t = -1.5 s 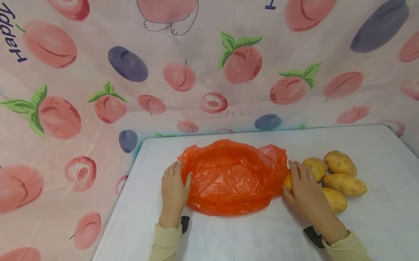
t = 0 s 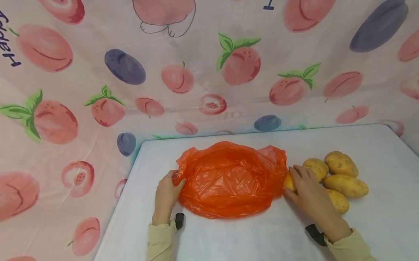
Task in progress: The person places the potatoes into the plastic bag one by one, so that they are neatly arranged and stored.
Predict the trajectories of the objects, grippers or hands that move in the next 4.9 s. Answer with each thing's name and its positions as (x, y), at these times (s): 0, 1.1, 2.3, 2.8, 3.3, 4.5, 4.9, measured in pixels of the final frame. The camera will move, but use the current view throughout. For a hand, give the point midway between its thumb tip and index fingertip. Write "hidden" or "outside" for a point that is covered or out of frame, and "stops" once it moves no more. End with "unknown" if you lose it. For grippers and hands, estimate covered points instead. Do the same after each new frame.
small yellow potato: (292, 181) (294, 177) (295, 163) (286, 162) (274, 162) (242, 165) (235, 165)
right hand: (286, 179) (289, 175) (291, 163) (283, 160) (272, 159) (241, 161) (233, 162)

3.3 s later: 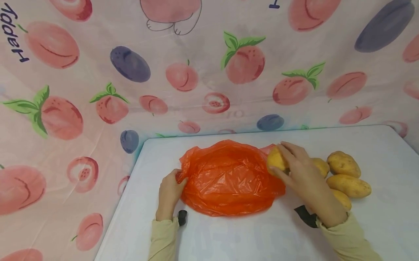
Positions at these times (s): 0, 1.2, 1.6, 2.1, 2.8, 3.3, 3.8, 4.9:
small yellow potato: (278, 159) (247, 162) (240, 162) (231, 163) (225, 162) (223, 159) stops
right hand: (275, 158) (244, 160) (236, 161) (228, 160) (223, 157) (222, 155) stops

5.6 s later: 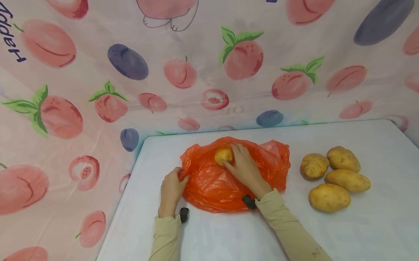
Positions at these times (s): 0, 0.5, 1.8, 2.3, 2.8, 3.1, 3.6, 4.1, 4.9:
right hand: (227, 153) (232, 155) (253, 156) (264, 155) (274, 153) (282, 151) (294, 149) (302, 151) (306, 160)

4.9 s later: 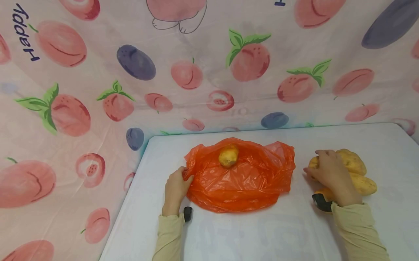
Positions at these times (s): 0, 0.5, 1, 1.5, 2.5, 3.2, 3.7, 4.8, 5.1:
round potato with dark spots: (319, 167) (318, 166) (315, 160) (310, 151) (294, 145) (275, 147) (261, 151) (237, 160) (230, 162)
right hand: (311, 163) (313, 164) (310, 158) (303, 151) (288, 144) (270, 147) (256, 151) (232, 159) (225, 162)

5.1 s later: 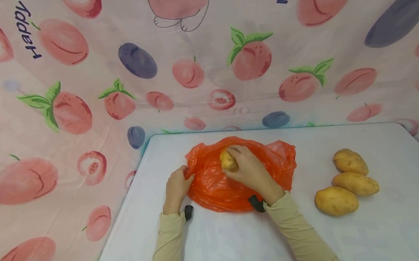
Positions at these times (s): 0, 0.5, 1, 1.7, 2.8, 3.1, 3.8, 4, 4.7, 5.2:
round potato with dark spots: (230, 161) (221, 164) (215, 166) (211, 168) stops
right hand: (225, 161) (216, 163) (209, 167) (204, 168) (205, 166) (204, 165) (206, 165) (207, 165) (217, 166) (225, 167)

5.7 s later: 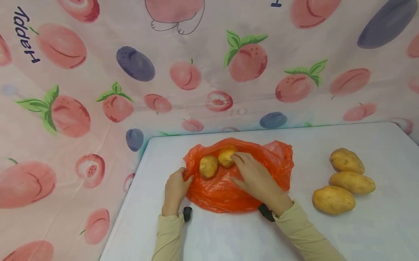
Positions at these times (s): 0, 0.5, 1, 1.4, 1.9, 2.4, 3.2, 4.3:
right hand: (232, 169) (241, 170) (248, 172) (256, 174) (265, 180) (275, 185) (291, 192) (312, 202)

